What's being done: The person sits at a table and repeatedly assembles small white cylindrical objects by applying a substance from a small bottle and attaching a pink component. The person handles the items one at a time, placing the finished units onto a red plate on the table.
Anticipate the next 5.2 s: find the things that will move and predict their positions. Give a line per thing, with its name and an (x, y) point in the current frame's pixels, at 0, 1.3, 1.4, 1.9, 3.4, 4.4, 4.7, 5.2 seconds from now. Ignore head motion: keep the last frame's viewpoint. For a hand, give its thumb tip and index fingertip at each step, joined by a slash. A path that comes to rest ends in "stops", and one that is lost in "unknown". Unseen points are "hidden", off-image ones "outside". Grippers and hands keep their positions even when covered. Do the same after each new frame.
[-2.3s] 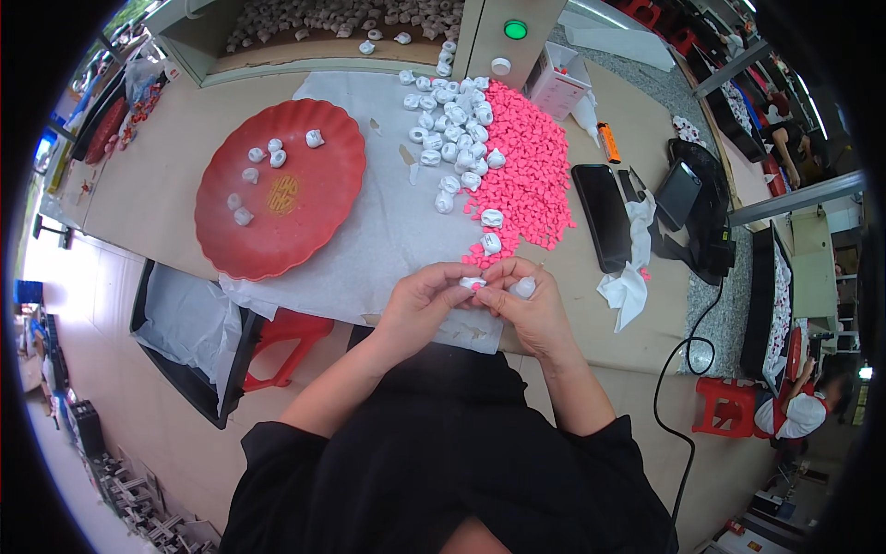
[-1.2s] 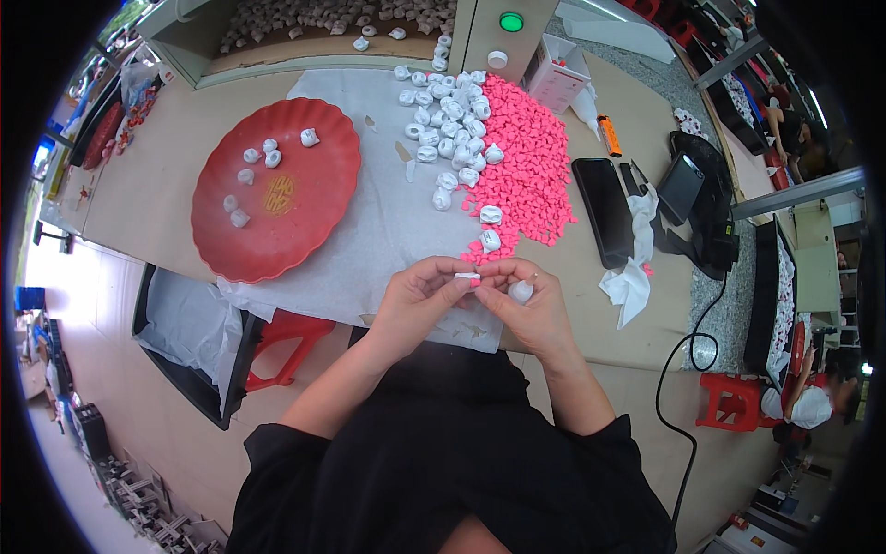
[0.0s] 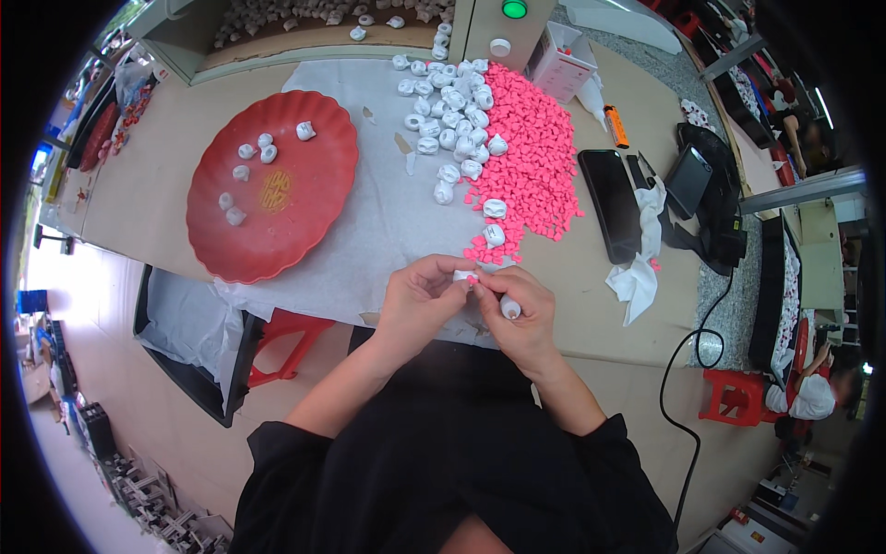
small translucent glue bottle: (511, 306) (517, 297) (515, 299) (512, 302) (536, 281) (562, 256) (553, 272) (544, 285)
small white cylindrical piece: (464, 277) (468, 270) (468, 272) (467, 273) (300, 218) (252, 172) stops
small white cylindrical piece: (494, 235) (494, 235) (494, 235) (494, 235) (494, 235) (462, 255) (466, 264) (464, 266)
tiny pink component: (472, 281) (476, 273) (476, 275) (475, 275) (310, 215) hidden hidden hidden
left hand: (465, 283)/(474, 264) (472, 279)/(482, 255) (473, 280)/(482, 255) (472, 282)/(481, 257) (325, 232)/(308, 205) (455, 264)/(461, 235) (465, 279)/(465, 249) (465, 281)/(466, 253)
right hand: (479, 290)/(481, 277) (483, 283)/(481, 273) (482, 286)/(483, 274) (481, 288)/(484, 277) (512, 284)/(526, 256) (575, 257)/(568, 242) (555, 271)/(557, 255) (537, 291)/(547, 273)

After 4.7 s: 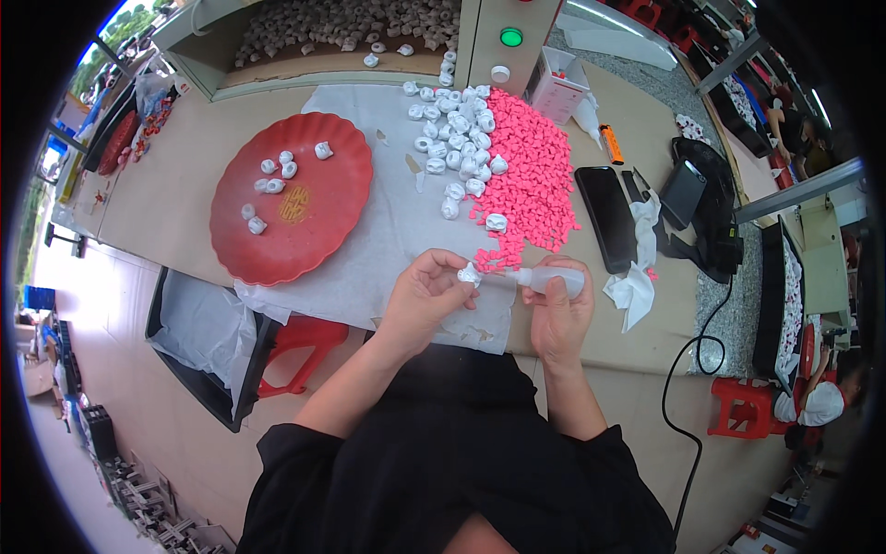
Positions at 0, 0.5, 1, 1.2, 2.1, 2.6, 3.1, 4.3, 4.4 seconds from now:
small translucent glue bottle: (550, 280) (541, 292) (538, 295) (537, 296) (532, 302) (533, 300) (532, 301) (546, 274) (544, 274)
right hand: (552, 278)/(553, 264) (535, 297)/(545, 281) (528, 301)/(542, 284) (528, 300)/(540, 284) (513, 307)/(537, 291) (517, 304)/(539, 290) (514, 306)/(535, 290) (541, 277)/(528, 269) (540, 277)/(527, 269)

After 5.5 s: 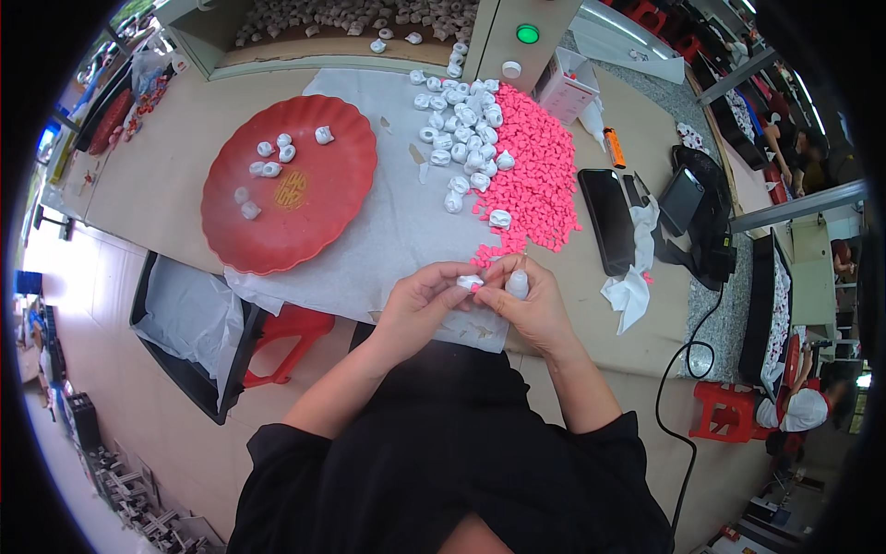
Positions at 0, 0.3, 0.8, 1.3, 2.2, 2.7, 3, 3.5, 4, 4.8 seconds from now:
small translucent glue bottle: (518, 284) (516, 284) (510, 291) (505, 297) (505, 297) (520, 292) (531, 267) (565, 267) (534, 285) (524, 287)
small white cylindrical piece: (469, 281) (467, 285) (462, 277) (464, 277) (463, 274) (431, 252) (269, 191) stops
small white cylindrical piece: (500, 219) (500, 219) (500, 219) (500, 219) (500, 219) (500, 219) (500, 219) (470, 225) (454, 260) (455, 260)
tiny pink component: (475, 288) (476, 289) (470, 278) (470, 280) (470, 277) (440, 254) hidden hidden hidden hidden
left hand: (463, 291)/(476, 272) (463, 292)/(476, 275) (461, 284)/(471, 265) (464, 284)/(473, 265) (466, 283)/(473, 261) (428, 262)/(427, 238) (390, 206)/(394, 175) (472, 242)/(477, 211) (462, 274)/(457, 248) (461, 275)/(457, 249)
right hand: (482, 292)/(486, 280) (480, 293)/(483, 285) (476, 286)/(476, 278) (478, 285)/(477, 279) (476, 286)/(475, 278) (489, 285)/(494, 268) (525, 272)/(525, 254) (565, 271)/(569, 250) (524, 288)/(537, 274) (508, 293)/(525, 277)

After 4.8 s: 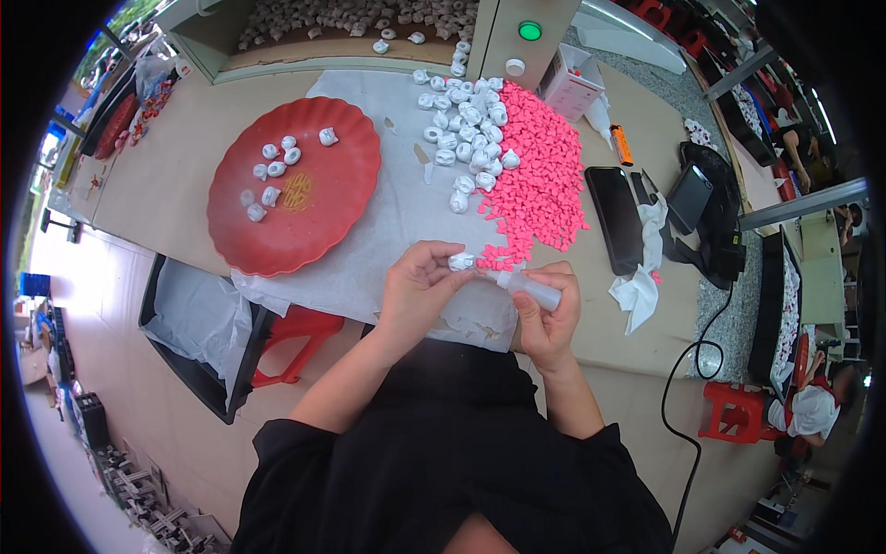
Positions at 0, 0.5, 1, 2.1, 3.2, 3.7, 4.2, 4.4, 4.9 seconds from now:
small translucent glue bottle: (530, 288) (528, 289) (526, 290) (525, 293) (575, 262) (548, 259) (562, 274) (536, 285) (528, 285)
small white cylindrical piece: (461, 260) (462, 261) (461, 260) (461, 261) (473, 264) (472, 271) (477, 270) (477, 271) (479, 281)
tiny pink component: hidden hidden hidden hidden hidden hidden (522, 264) (493, 280) (487, 283)
left hand: (467, 276)/(463, 250) (468, 277)/(463, 251) (468, 276)/(463, 250) (466, 274)/(462, 251) (483, 283)/(478, 258) (478, 285)/(476, 259) (478, 283)/(483, 256) (472, 282)/(483, 258) (472, 288)/(487, 270)
right hand: (514, 294)/(531, 277) (508, 294)/(532, 277) (506, 294)/(531, 280) (506, 299)/(529, 285) (566, 263)/(576, 243) (538, 263)/(535, 252) (526, 267)/(525, 261) (501, 282)/(499, 271) (492, 284)/(494, 273)

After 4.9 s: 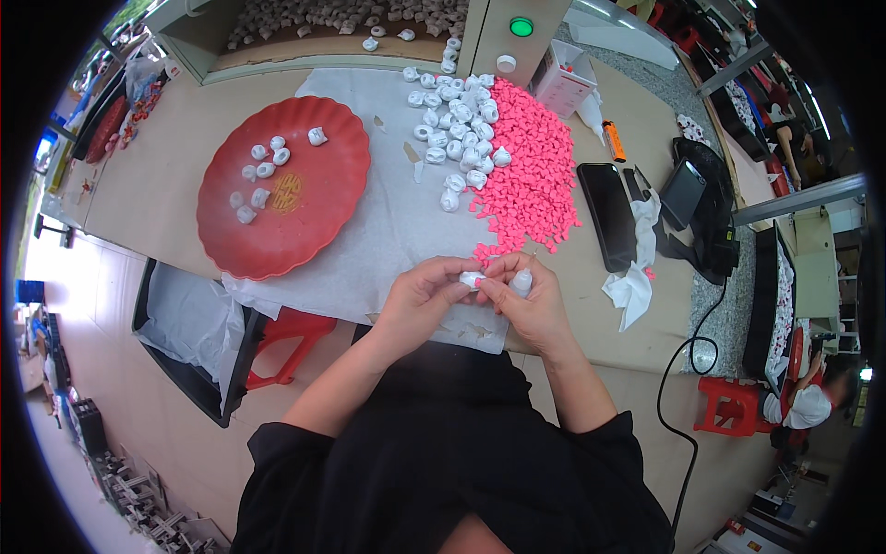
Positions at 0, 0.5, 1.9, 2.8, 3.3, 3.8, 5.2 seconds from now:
small translucent glue bottle: (521, 284) (515, 288) (516, 288) (509, 299) (506, 302) (519, 291) (551, 267)
small white cylindrical piece: (471, 280) (465, 274) (467, 268) (465, 274) (465, 274) (472, 275) (263, 197)
small white cylindrical piece: (450, 201) (450, 201) (450, 201) (450, 201) (450, 201) (450, 201) (454, 233)
left hand: (464, 287)/(479, 269) (465, 282)/(479, 263) (469, 275)/(476, 257) (465, 285)/(475, 263) (470, 283)/(477, 262) (465, 274)/(473, 261) (462, 237)/(458, 218)
right hand: (484, 283)/(486, 272) (481, 279)/(480, 270) (484, 279)/(480, 267) (481, 286)/(484, 276) (481, 287)/(484, 278) (489, 279)/(485, 275) (549, 267)/(553, 247)

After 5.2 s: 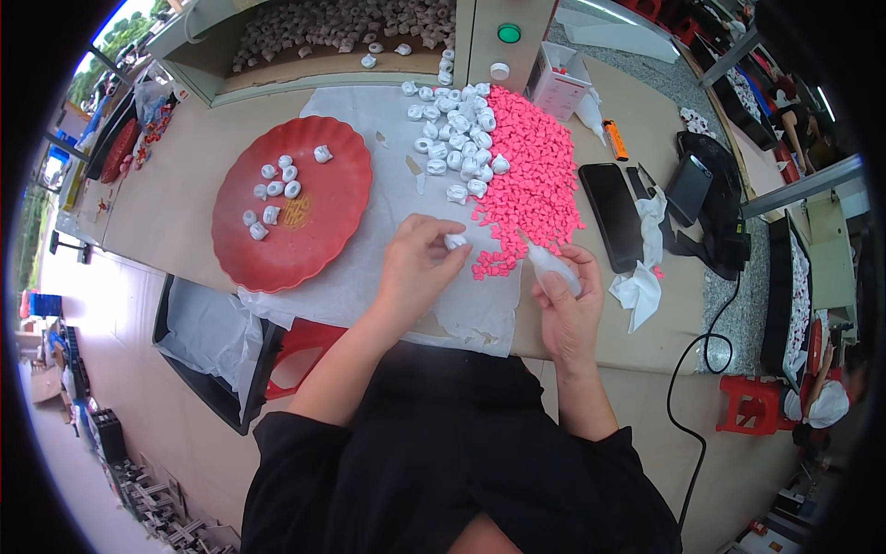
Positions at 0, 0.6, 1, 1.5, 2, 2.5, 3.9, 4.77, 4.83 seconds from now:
small translucent glue bottle: (554, 270) (538, 289) (531, 292) (527, 292) (525, 294) (524, 296) (523, 298) (564, 273) (563, 273)
small white cylindrical piece: (455, 241) (458, 267) (460, 271) (461, 272) (461, 272) (461, 273) (459, 272) (469, 300) (452, 276)
left hand: (464, 245)/(460, 226) (463, 282)/(458, 258) (464, 282)/(459, 260) (464, 284)/(458, 263) (465, 286)/(460, 264) (464, 284)/(459, 262) (463, 286)/(458, 264) (472, 313)/(472, 291) (462, 295)/(460, 272)
right hand: (551, 271)/(555, 250) (531, 293)/(543, 276) (518, 296)/(534, 279) (513, 298)/(530, 279) (508, 300)/(526, 282) (506, 301)/(528, 284) (505, 302)/(526, 286) (555, 277)/(565, 258) (553, 279)/(562, 261)

